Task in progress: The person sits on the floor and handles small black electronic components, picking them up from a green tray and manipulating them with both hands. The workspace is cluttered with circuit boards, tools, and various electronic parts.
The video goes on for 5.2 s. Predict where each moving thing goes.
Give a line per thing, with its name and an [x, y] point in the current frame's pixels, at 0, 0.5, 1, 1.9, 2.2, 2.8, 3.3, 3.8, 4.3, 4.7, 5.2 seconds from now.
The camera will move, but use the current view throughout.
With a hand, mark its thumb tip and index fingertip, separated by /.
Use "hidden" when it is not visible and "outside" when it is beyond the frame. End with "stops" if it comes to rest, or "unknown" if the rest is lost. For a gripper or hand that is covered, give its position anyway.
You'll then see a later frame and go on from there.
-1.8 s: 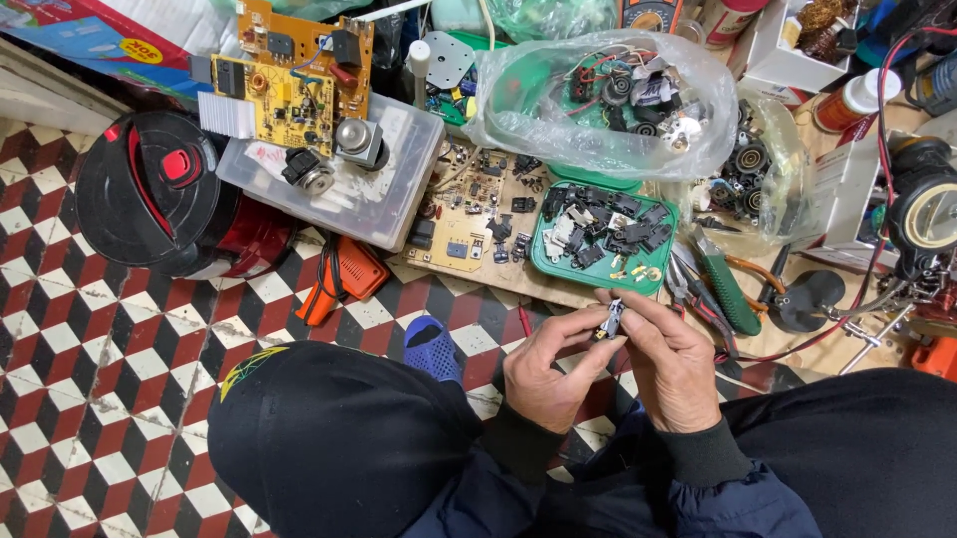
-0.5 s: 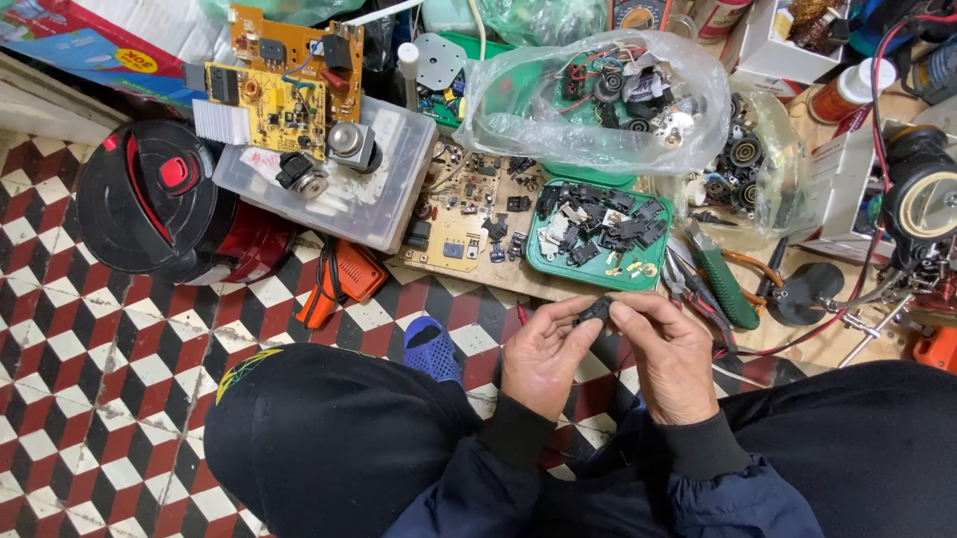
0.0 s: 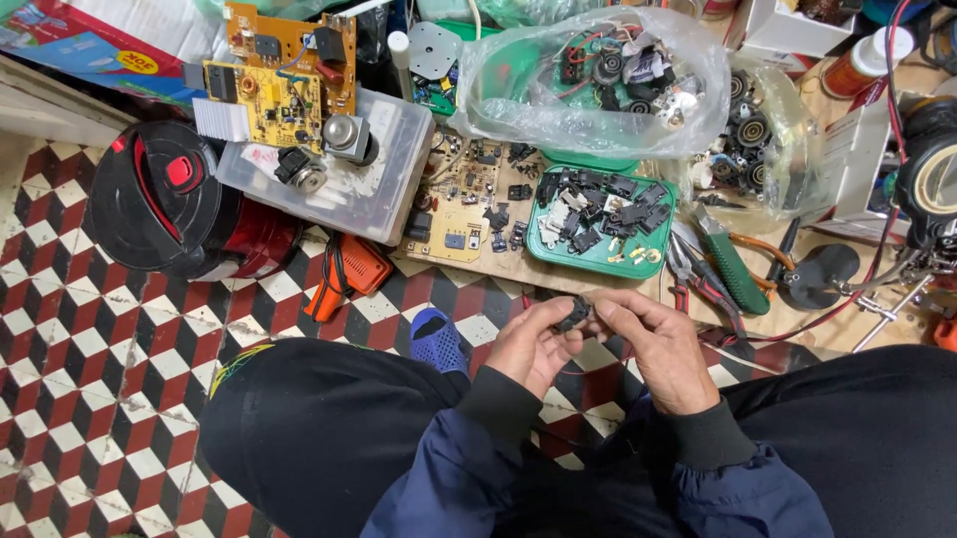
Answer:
black plastic switch with metal contacts: [573, 314] [554, 323] [561, 312] [566, 310] [565, 310] [545, 310] [536, 295] [536, 293] [546, 301] [554, 295] [554, 293]
left hand: [567, 307]/[569, 300] [556, 305]/[562, 304] [547, 291]/[561, 302] [551, 306]/[557, 298] [550, 308]/[556, 299] [546, 329]/[540, 297] [528, 311]/[524, 276] [530, 316]/[524, 279] [539, 323]/[538, 286] [543, 314]/[546, 290] [541, 315]/[545, 293]
right hand: [602, 306]/[590, 296] [580, 321]/[574, 304] [584, 312]/[577, 296] [586, 310]/[577, 285] [584, 308]/[574, 290] [563, 304]/[559, 301] [542, 283]/[546, 281] [518, 305]/[524, 277] [551, 308]/[550, 286] [561, 304]/[558, 288] [550, 321]/[552, 297]

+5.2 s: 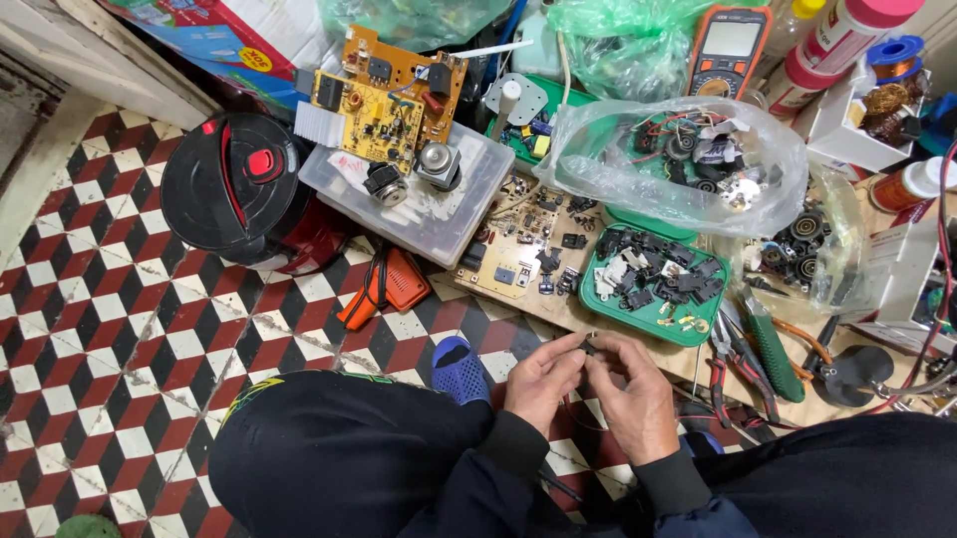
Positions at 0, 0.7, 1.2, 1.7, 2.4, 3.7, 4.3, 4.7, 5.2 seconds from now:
black plastic switch with metal contacts: [588, 341] [579, 337] [519, 252] stops
black plastic switch with metal contacts: [568, 281] [568, 281] [568, 281] [568, 281] [544, 268] [617, 335] [616, 346] [621, 346] [626, 344]
left hand: [577, 360]/[580, 339] [559, 350]/[566, 338] [504, 258]/[507, 255] [559, 288]/[550, 268] [554, 273]/[544, 264] [588, 345]/[594, 335] [596, 353]/[605, 335] [598, 354]/[607, 342] [596, 355]/[608, 344]
right hand: [589, 367]/[594, 345] [581, 365]/[597, 323] [581, 360]/[598, 325] [580, 356]/[597, 324] [582, 356]/[599, 327] [622, 368]/[642, 327] [612, 374]/[634, 329] [616, 373]/[640, 331] [617, 372]/[643, 331]

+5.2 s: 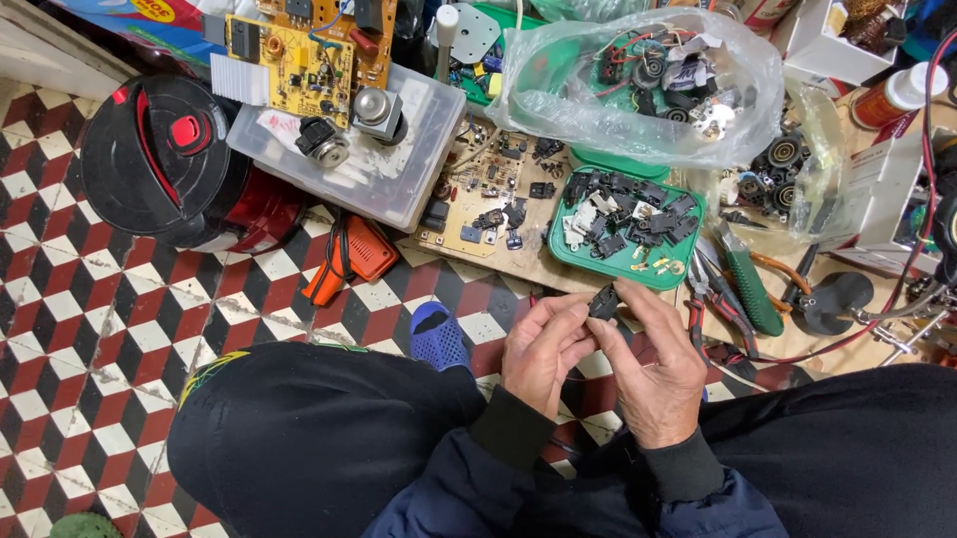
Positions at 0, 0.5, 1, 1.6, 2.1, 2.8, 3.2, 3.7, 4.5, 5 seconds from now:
black plastic switch with metal contacts: [604, 302] [588, 300] [598, 335] [600, 331] [600, 333] [598, 326] [578, 325] [571, 323] stops
left hand: [574, 315]/[586, 302] [586, 317]/[574, 301] [613, 356]/[596, 326] [598, 357]/[594, 326] [596, 359]/[594, 327] [593, 343]/[591, 314] [558, 321]/[563, 307] [551, 314]/[560, 309] stops
right hand: [596, 332]/[621, 286] [592, 340]/[605, 289] [612, 341]/[616, 328] [619, 351]/[616, 322] [622, 349]/[622, 326] [620, 334]/[622, 318] [609, 331]/[600, 306] [598, 335]/[594, 312] [598, 327]/[589, 309] [595, 327]/[588, 310]

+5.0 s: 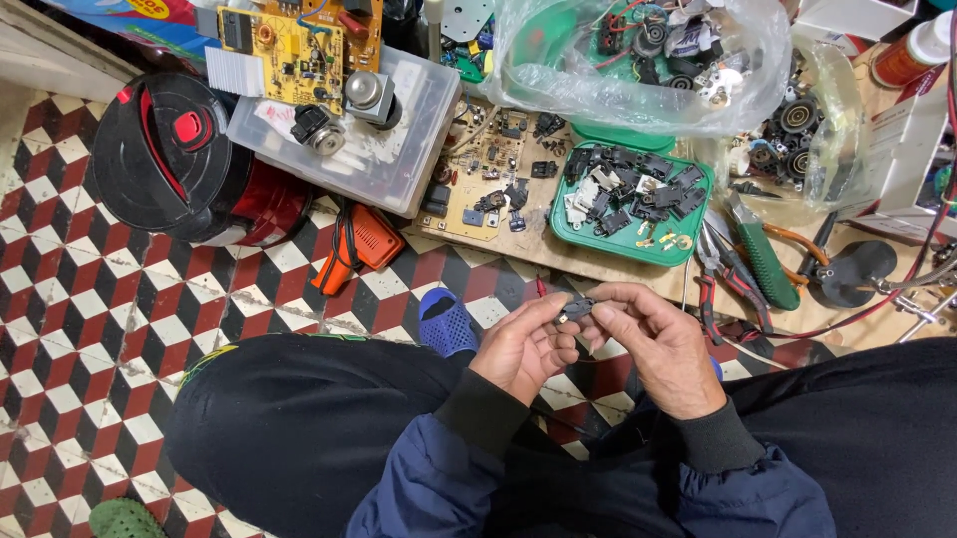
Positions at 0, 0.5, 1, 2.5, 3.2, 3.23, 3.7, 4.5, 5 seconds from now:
left hand: [556, 301]/[563, 297] [562, 304]/[566, 297] [563, 304]/[570, 299] [563, 297]/[572, 307] [553, 288]/[549, 294] [552, 288]/[550, 293] [574, 310]/[565, 278] stops

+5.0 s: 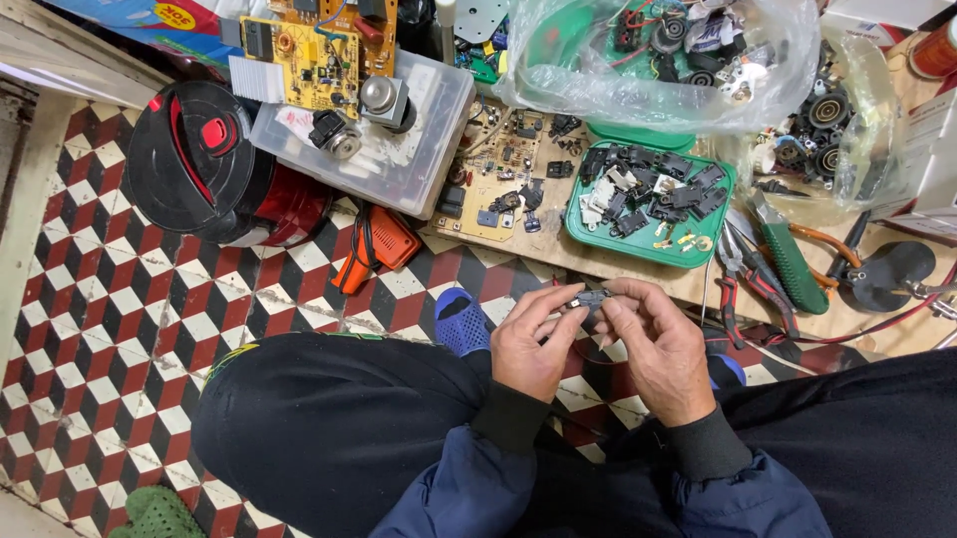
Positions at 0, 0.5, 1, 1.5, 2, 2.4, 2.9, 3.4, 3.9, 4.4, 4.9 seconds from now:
black plastic switch with metal contacts: [588, 299] [583, 299] [548, 290] [541, 281] [565, 273] [590, 275] [582, 280] [631, 282] [656, 294] [621, 300] [607, 301]
small black plastic switch cover: hidden hidden hidden [498, 277] [508, 287] [511, 289] [524, 289] [570, 270] [599, 269] [630, 269] [630, 269]
left hand: [584, 309]/[579, 282] [574, 313]/[572, 295] [537, 310]/[534, 286] [494, 292]/[499, 276] [514, 291]/[504, 275] [524, 294]/[508, 276] [537, 295]/[519, 278] [572, 278]/[574, 269] [622, 288]/[632, 273] [540, 235]/[516, 227] [527, 233]/[528, 236]
right hand: [615, 306]/[611, 286] [605, 309]/[596, 293] [562, 305]/[556, 286] [553, 291]/[554, 270] [576, 289]/[582, 263] [604, 290]/[610, 269] [601, 292]/[604, 274] [645, 295]/[649, 279] [673, 307]/[678, 292] [642, 311]/[641, 296] [628, 311]/[625, 295]

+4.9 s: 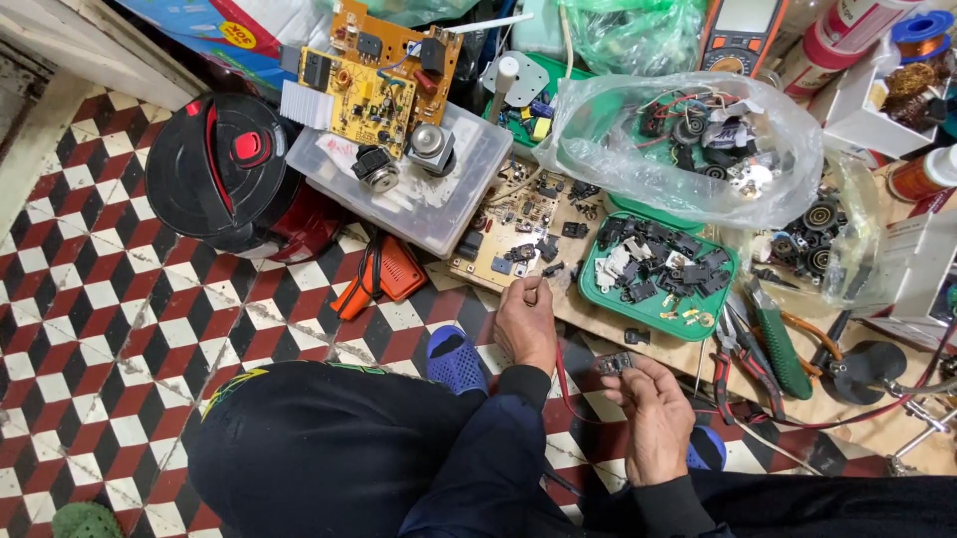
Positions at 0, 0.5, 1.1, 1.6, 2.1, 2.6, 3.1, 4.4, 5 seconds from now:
black plastic switch with metal contacts: [613, 363] [604, 364] [597, 349] [586, 352] [594, 359] stops
small black plastic switch cover: [546, 250] [549, 254] [571, 315] [554, 332] [570, 342] [587, 352] [592, 354] stops
left hand: [543, 286]/[542, 289] [549, 275]/[542, 257] [575, 326]/[576, 308] [555, 346]/[550, 320] [587, 367]/[604, 345] [592, 363]/[590, 334] [585, 361]/[582, 341] [600, 374]/[605, 332] [603, 373]/[595, 333]
right hand: [632, 376]/[631, 360] [624, 376]/[622, 359] [621, 360]/[616, 343] [605, 363]/[607, 344] [608, 363]/[611, 344] [617, 359]/[619, 344] [613, 354]/[615, 343] [617, 356]/[619, 339] [618, 354]/[623, 337]

